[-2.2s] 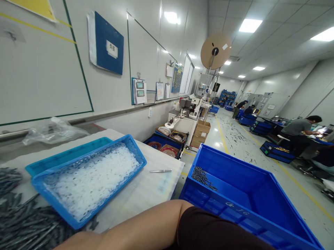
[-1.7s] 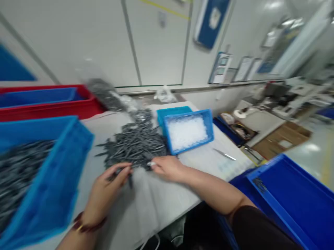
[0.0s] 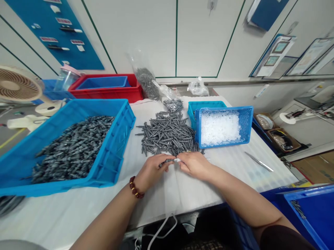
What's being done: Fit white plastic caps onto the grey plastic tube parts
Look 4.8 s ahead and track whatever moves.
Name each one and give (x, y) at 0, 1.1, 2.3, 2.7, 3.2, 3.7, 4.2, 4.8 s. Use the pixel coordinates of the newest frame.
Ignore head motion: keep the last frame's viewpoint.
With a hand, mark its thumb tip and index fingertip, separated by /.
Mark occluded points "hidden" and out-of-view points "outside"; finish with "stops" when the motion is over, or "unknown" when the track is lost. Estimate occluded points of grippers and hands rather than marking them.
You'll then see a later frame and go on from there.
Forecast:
bunch of grey plastic tube parts: (165, 162) (152, 153) (164, 160) (166, 163) (164, 160) (164, 161) (164, 162) (150, 154)
handful of white plastic caps: (177, 160) (181, 153) (178, 159) (178, 161) (177, 159) (178, 160) (180, 161) (179, 154)
left hand: (172, 162)/(175, 159) (163, 154)/(160, 152) (169, 161)/(170, 161) (172, 163)/(173, 162) (170, 160)/(173, 160) (170, 160)/(173, 161) (171, 162)/(174, 161) (155, 152)/(150, 158)
right hand: (178, 163)/(180, 163) (181, 156)/(181, 156) (180, 162)/(180, 162) (176, 163)/(181, 164) (179, 162)/(178, 163) (178, 163)/(179, 163) (177, 163)/(183, 163) (179, 156)/(176, 154)

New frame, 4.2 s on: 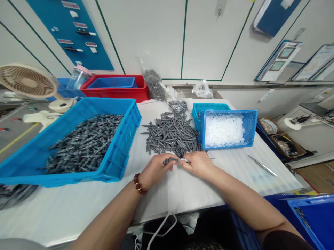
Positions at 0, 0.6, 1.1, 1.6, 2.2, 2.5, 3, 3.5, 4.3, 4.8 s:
bunch of grey plastic tube parts: (169, 160) (155, 152) (164, 157) (166, 161) (167, 162) (166, 161) (167, 162) (152, 148) (160, 151) (163, 155)
left hand: (175, 161)/(178, 160) (159, 151)/(154, 156) (168, 156)/(171, 153) (172, 160)/(175, 160) (173, 162)/(178, 160) (172, 161)/(177, 160) (174, 162)/(177, 161) (164, 149)/(163, 146) (159, 152)/(161, 149) (168, 155)/(169, 154)
right hand: (180, 162)/(186, 163) (183, 156)/(180, 153) (184, 157)/(185, 158) (182, 163)/(183, 163) (180, 163)/(182, 164) (183, 163)/(181, 163) (179, 163)/(185, 164) (184, 157)/(185, 158) (184, 157)/(183, 158) (184, 160)/(183, 161)

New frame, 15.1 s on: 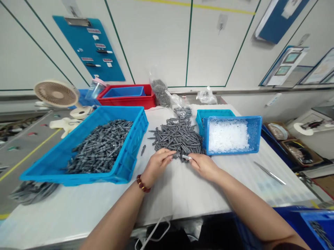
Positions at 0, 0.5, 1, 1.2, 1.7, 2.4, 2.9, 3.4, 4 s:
handful of white plastic caps: (187, 158) (179, 174) (181, 172) (181, 171) (189, 163) (185, 169) stops
bunch of grey plastic tube parts: hidden hidden hidden hidden (173, 161) (179, 168) stops
left hand: (171, 155)/(176, 152) (181, 158)/(179, 160) (178, 157)/(179, 156) (172, 154)/(172, 154) (175, 162)/(176, 163) (180, 168)/(182, 169) stops
right hand: (190, 160)/(189, 164) (178, 175)/(183, 174) (175, 181)/(178, 176) (180, 174)/(179, 172) (189, 165)/(190, 166) (184, 171)/(187, 170) stops

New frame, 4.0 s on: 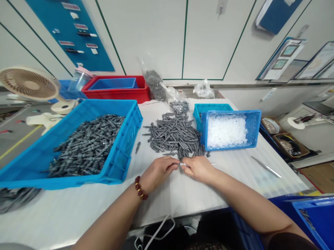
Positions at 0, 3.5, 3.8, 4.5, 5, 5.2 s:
handful of white plastic caps: (183, 165) hidden hidden (191, 152) (186, 159) (184, 161)
bunch of grey plastic tube parts: (177, 165) hidden hidden hidden (169, 160) (171, 163)

